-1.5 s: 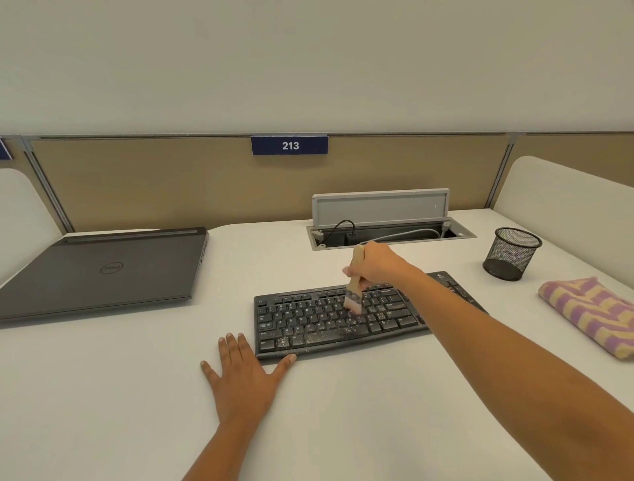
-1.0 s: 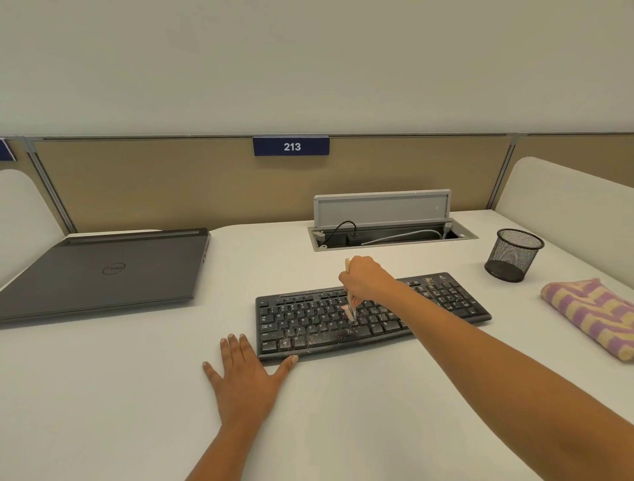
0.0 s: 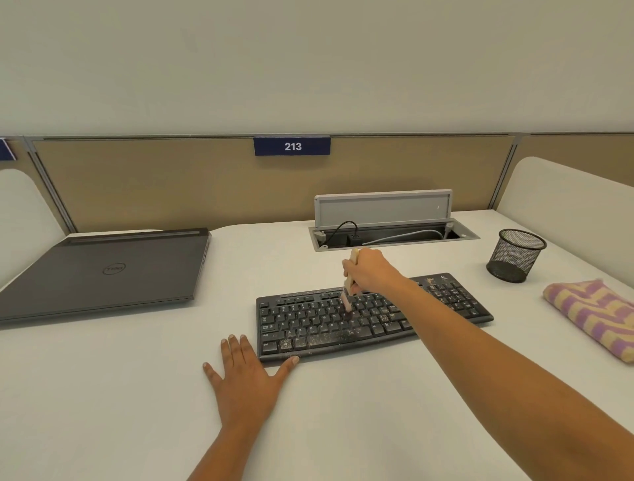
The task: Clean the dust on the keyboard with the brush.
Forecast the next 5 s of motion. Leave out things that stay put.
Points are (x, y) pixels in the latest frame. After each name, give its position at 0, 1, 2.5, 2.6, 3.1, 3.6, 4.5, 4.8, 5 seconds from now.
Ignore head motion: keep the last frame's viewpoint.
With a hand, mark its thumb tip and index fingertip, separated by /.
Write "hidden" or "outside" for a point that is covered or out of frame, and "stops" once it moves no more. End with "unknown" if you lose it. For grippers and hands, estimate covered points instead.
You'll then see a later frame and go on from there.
small wooden paintbrush: (350, 282) (352, 297) (358, 287) (360, 289) (346, 287) (338, 285) (340, 294) (370, 294) (372, 285)
right hand: (346, 261)/(350, 274) (347, 298)/(353, 285) (355, 280)/(359, 277) (356, 283)/(359, 283) (342, 277)/(346, 275) (335, 273)/(337, 277) (337, 296)/(336, 289) (366, 298)/(365, 292) (365, 280)/(372, 268)

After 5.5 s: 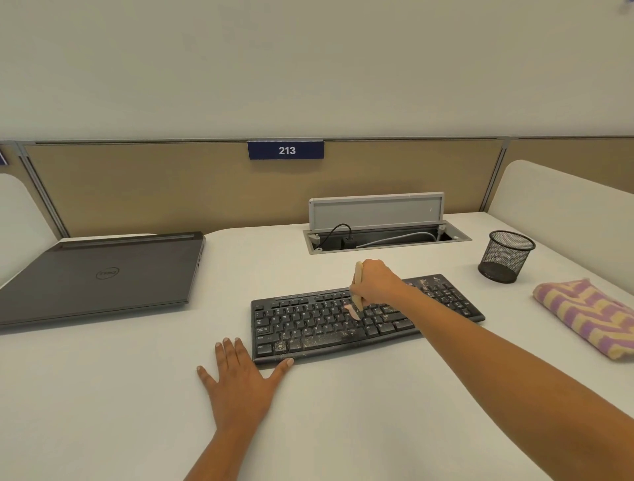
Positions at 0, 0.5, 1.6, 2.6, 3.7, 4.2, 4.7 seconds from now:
small wooden paintbrush: (357, 292) (353, 286) (365, 291) (343, 292) (372, 279) (376, 285) (374, 285)
right hand: (353, 284)/(358, 278) (350, 278)/(357, 278) (357, 286)/(363, 284) (337, 293)/(335, 292) (365, 267)/(375, 267) (369, 275)/(377, 280) (369, 280)/(377, 276)

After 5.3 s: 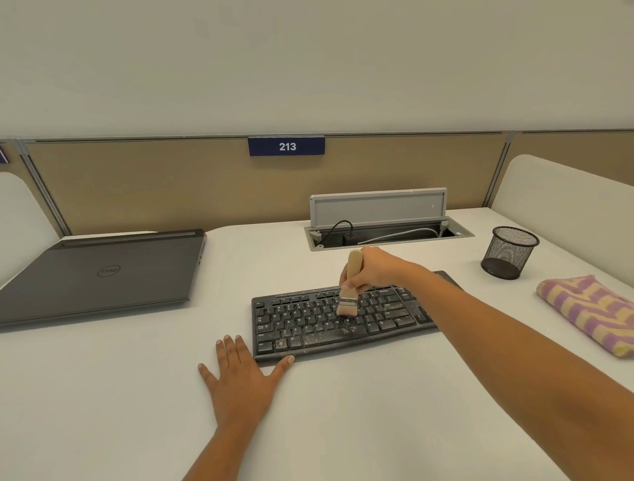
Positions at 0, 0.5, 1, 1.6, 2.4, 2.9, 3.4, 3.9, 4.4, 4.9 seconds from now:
small wooden paintbrush: (351, 284) (383, 287) (382, 270) (382, 282) (384, 279) (386, 279) (382, 273) (373, 280) (407, 285) (402, 276)
right hand: (344, 285)/(343, 281) (376, 292)/(379, 277) (375, 261)/(385, 259) (374, 273)/(379, 272) (375, 271)/(381, 271) (380, 276)/(387, 273) (375, 266)/(386, 262) (370, 283)/(367, 279) (406, 284)/(404, 277) (396, 273)/(406, 267)

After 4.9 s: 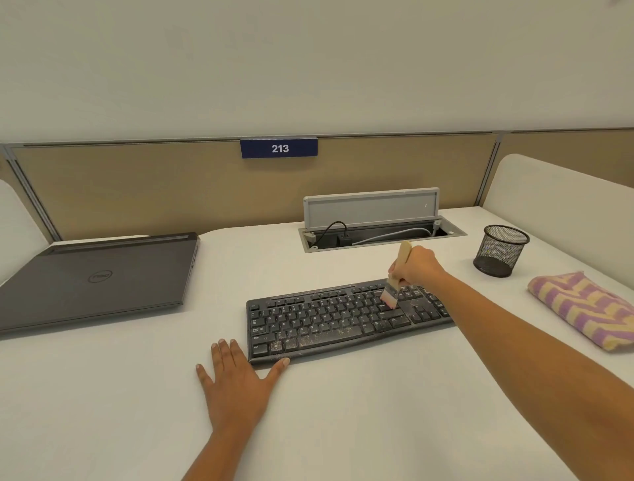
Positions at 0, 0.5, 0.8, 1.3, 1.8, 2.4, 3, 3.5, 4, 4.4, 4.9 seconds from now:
small wooden paintbrush: (396, 276) (401, 272) (396, 272) (286, 288) (271, 318) (259, 310) (279, 301) (277, 297) (277, 310) (258, 314) (293, 309)
right hand: (390, 273)/(399, 267) (399, 266)/(411, 265) (395, 259)/(401, 267) (282, 285)/(280, 281) (269, 319)/(265, 314) (256, 310)/(253, 306) (276, 291)/(283, 295) (273, 285)/(279, 291) (272, 304)/(277, 302) (254, 317)/(252, 313) (287, 313)/(289, 301)

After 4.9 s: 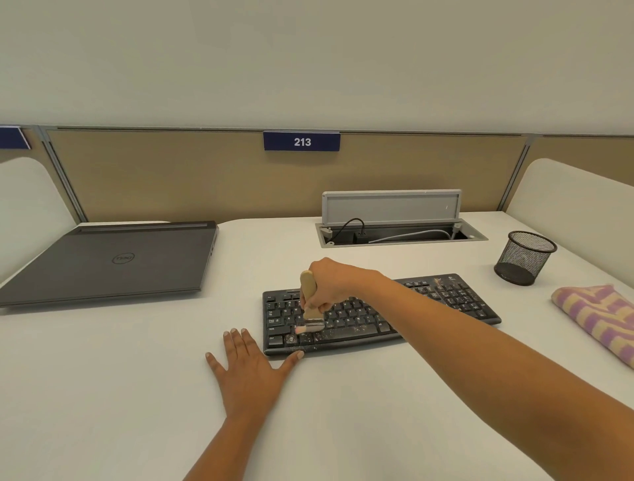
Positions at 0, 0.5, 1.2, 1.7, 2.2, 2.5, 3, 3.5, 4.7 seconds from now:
small wooden paintbrush: (310, 303) (302, 297) (302, 292) (300, 298) (308, 307) (321, 300) (314, 297) (315, 291) (329, 305)
right hand: (304, 307)/(306, 294) (299, 288)/(302, 294) (301, 280)/(301, 282) (294, 291)/(300, 290) (306, 313)/(304, 304) (316, 300)/(319, 282) (308, 278)/(315, 294) (311, 270)/(320, 291) (320, 306)/(322, 302)

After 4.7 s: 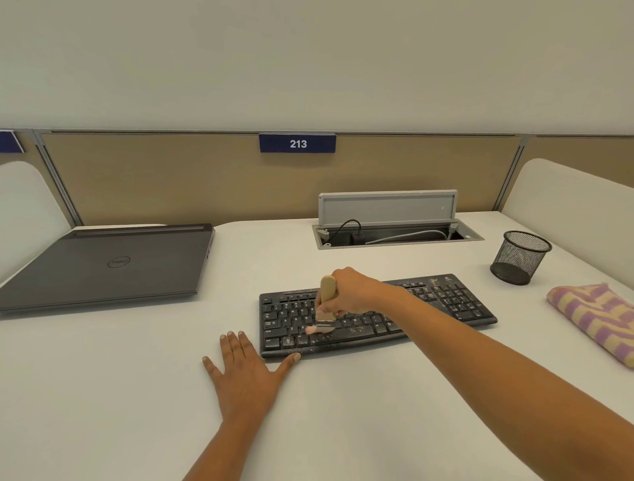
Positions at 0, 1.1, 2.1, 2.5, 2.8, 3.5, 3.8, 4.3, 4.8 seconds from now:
small wooden paintbrush: (325, 306) (324, 299) (316, 299) (345, 305) (351, 289) (333, 298) (334, 292) (337, 303) (336, 294)
right hand: (317, 308)/(318, 303) (317, 283)/(325, 298) (311, 298)/(310, 296) (337, 308)/(339, 299) (343, 280)/(350, 286) (328, 288)/(332, 297) (330, 275)/(335, 288) (333, 284)/(338, 299) (329, 279)/(336, 293)

